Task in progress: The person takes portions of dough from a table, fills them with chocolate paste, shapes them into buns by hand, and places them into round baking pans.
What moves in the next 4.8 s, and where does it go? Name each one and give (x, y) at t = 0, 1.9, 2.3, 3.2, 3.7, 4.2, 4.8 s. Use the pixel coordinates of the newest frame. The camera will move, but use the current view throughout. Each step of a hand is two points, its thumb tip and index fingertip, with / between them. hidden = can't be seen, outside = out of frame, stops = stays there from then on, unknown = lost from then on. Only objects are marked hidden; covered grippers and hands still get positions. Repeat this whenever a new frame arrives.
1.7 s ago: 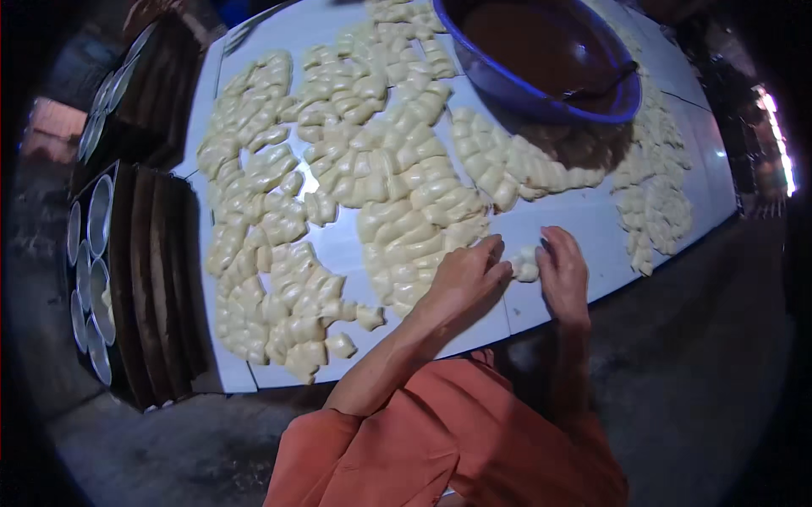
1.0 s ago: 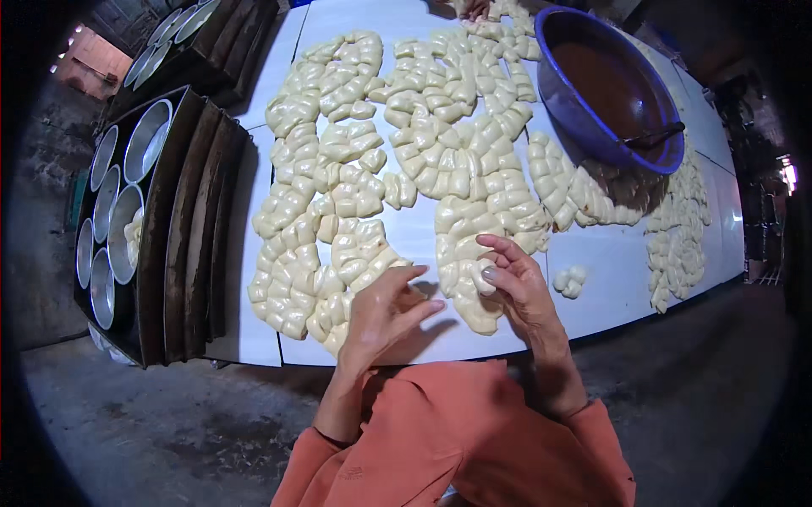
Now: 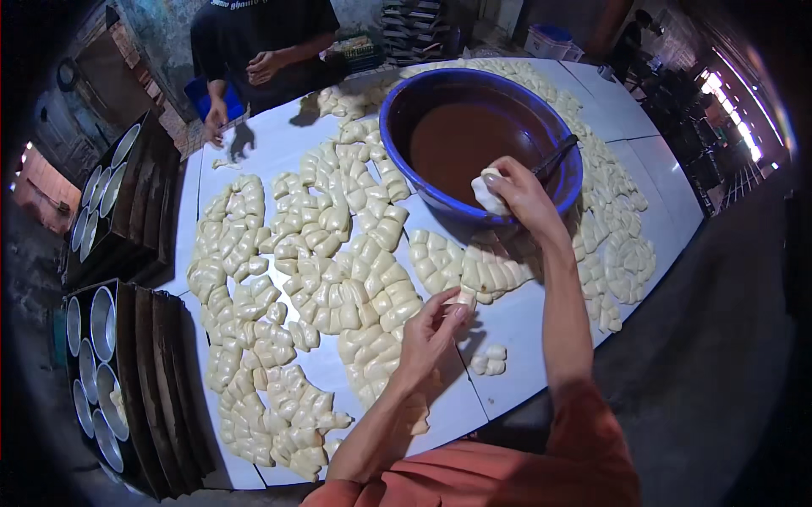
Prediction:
pale dough piece: (490, 193) (469, 317) (494, 335) (479, 345) stops
pale dough piece: (337, 420) (337, 420) (337, 420) (325, 400) (357, 393) (426, 343) (486, 187)
left hand: (461, 307)/(456, 285) (468, 313)/(475, 301) (474, 320)/(477, 311) (311, 409)/(301, 391) (356, 417)/(337, 394) (426, 350)/(409, 312) (462, 298)/(455, 277)
right hand: (490, 178)/(489, 179) (476, 302)/(486, 295) (501, 339)/(499, 327) (343, 421)/(332, 409) (360, 388)/(354, 378) (423, 352)/(427, 336) (480, 184)/(481, 183)

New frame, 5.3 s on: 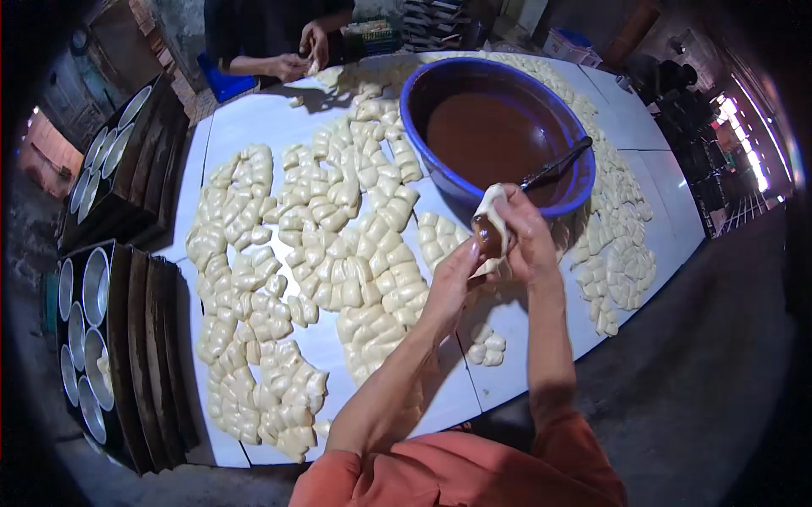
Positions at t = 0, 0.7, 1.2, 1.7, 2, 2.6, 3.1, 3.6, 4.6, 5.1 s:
pale dough piece: (494, 222) (443, 286) (461, 303) (492, 320) (521, 326) hidden hidden hidden hidden hidden
pale dough piece: hidden hidden hidden hidden hidden (322, 378) (323, 388) (336, 377) (344, 389) (343, 393)
left hand: (475, 245)/(488, 237) (438, 287)/(437, 275) (457, 290)/(459, 284) (489, 307)/(492, 304) (489, 314)/(484, 310) (403, 359)/(397, 337) (305, 401)/(295, 388) (325, 385)/(326, 369) (310, 400)/(308, 357) (336, 399)/(336, 385)
right hand: (503, 196)/(499, 190) (447, 299)/(451, 280) (463, 317)/(463, 294) (493, 304)/(501, 300) (522, 327)/(522, 318) (463, 347)/(464, 335) (326, 387)/(333, 379) (332, 378)/(334, 369) (343, 396)/(341, 385) (339, 397)/(343, 387)

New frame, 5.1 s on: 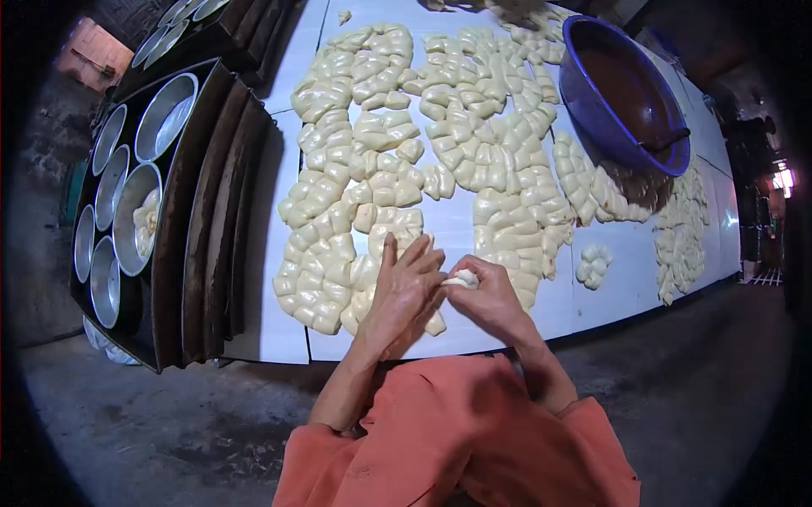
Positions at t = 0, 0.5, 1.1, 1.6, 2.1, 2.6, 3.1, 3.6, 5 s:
pale dough piece: (464, 279) (519, 242) (630, 222) (626, 134) (637, 168) (604, 203) (615, 219) (626, 233) hidden
cluster of small filled buns: (593, 266) (593, 266) (593, 266) (593, 266) (593, 266) (593, 266) (593, 266) (593, 266) (553, 219)
left hand: (439, 291)/(444, 274) (506, 280)/(492, 230) (636, 228)/(618, 176) (599, 204)/(590, 189) (615, 171)/(619, 177) (601, 203)/(588, 188) (611, 204)/(605, 203) (620, 223)/(617, 224) (543, 240)/(533, 184)
right hand: (451, 286)/(455, 276) (529, 248)/(516, 226) (627, 221)/(625, 205) (620, 133)/(619, 135) (647, 150)/(641, 149) (601, 213)/(607, 195) (607, 228)/(611, 209) (626, 228)/(632, 222) (564, 211)/(560, 194)

